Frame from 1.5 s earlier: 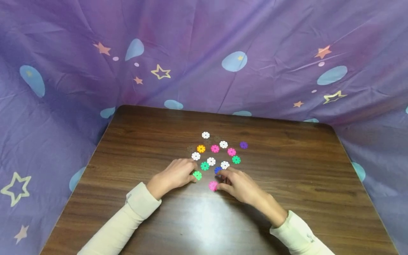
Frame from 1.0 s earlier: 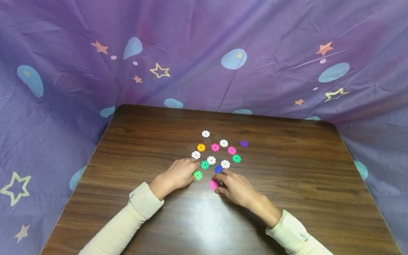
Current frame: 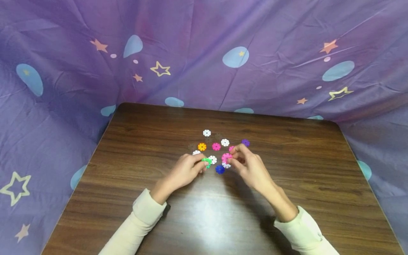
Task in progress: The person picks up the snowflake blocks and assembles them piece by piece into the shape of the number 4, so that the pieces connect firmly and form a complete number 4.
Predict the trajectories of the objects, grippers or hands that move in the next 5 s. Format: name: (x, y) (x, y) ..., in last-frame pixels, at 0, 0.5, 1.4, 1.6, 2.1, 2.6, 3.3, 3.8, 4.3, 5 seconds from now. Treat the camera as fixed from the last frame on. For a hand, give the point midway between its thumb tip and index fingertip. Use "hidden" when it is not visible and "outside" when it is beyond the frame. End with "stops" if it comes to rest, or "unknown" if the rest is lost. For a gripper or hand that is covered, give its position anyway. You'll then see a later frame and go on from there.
light green snowflake block: (207, 161) (212, 156) (216, 156) (216, 156) (216, 159) (216, 158) (210, 157) (209, 158) stops
left hand: (214, 164) (219, 159) (224, 160) (223, 160) (222, 162) (222, 162) (223, 156) stops
right hand: (234, 157) (234, 148) (231, 151) (231, 152) (230, 155) (228, 155) (235, 152) (234, 160) (231, 161) (234, 165)

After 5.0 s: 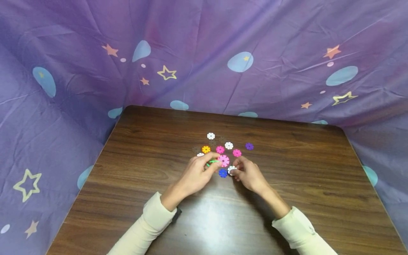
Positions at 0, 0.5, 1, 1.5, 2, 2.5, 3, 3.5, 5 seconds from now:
white snowflake block: (232, 170) (237, 158) (237, 155) (234, 158) (233, 160) (233, 161) (232, 160) (227, 159) (226, 158)
right hand: (237, 168) (241, 157) (244, 153) (240, 157) (240, 159) (239, 160) (238, 158) (238, 158) (231, 171)

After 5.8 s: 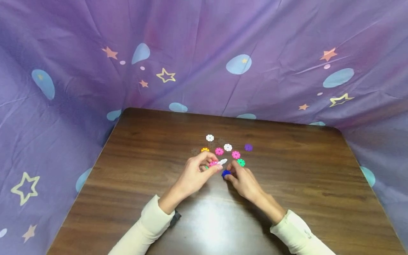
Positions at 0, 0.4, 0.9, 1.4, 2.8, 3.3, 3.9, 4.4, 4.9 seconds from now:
blue snowflake block: (226, 174) (233, 165) (237, 159) (241, 155) (233, 157) (231, 156) (229, 158) (229, 158) (225, 158)
right hand: (231, 172) (236, 162) (239, 157) (245, 154) (238, 155) (236, 156) (233, 156) stops

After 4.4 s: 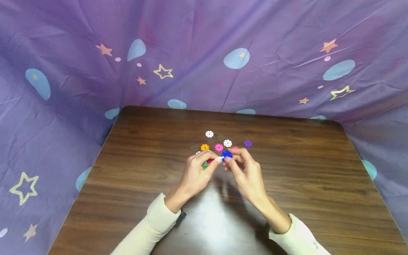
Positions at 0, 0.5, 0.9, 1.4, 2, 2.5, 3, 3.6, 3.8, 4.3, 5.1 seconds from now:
right hand: (232, 154) (231, 153) (242, 153) (250, 158) (247, 157) (248, 161) (245, 160) (243, 156) (244, 156) (245, 152) (243, 155)

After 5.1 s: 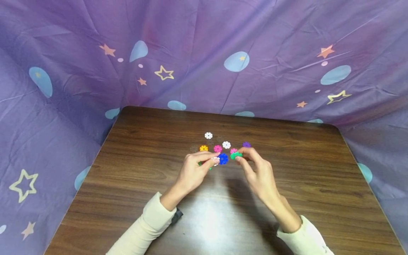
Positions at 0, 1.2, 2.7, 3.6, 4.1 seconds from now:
teal green snowflake block: (237, 156) (230, 156) (225, 155) stops
right hand: (242, 156) (235, 157) (232, 162) (221, 159) (223, 161)

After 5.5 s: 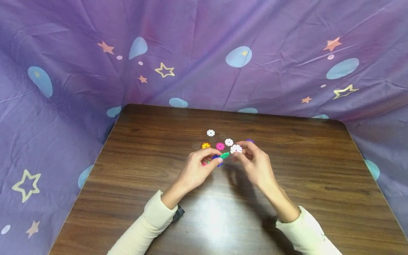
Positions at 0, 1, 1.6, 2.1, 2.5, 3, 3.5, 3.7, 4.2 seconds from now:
pink snowflake block: (204, 163) (204, 163) (204, 163) (204, 163) hidden hidden hidden hidden (206, 177)
white snowflake block: (237, 149) (237, 148) (234, 150) (233, 150) (232, 150) (229, 151) stops
right hand: (240, 148) (242, 145) (239, 147) (238, 148) (237, 148) (235, 148) (239, 148) (236, 154) (227, 165)

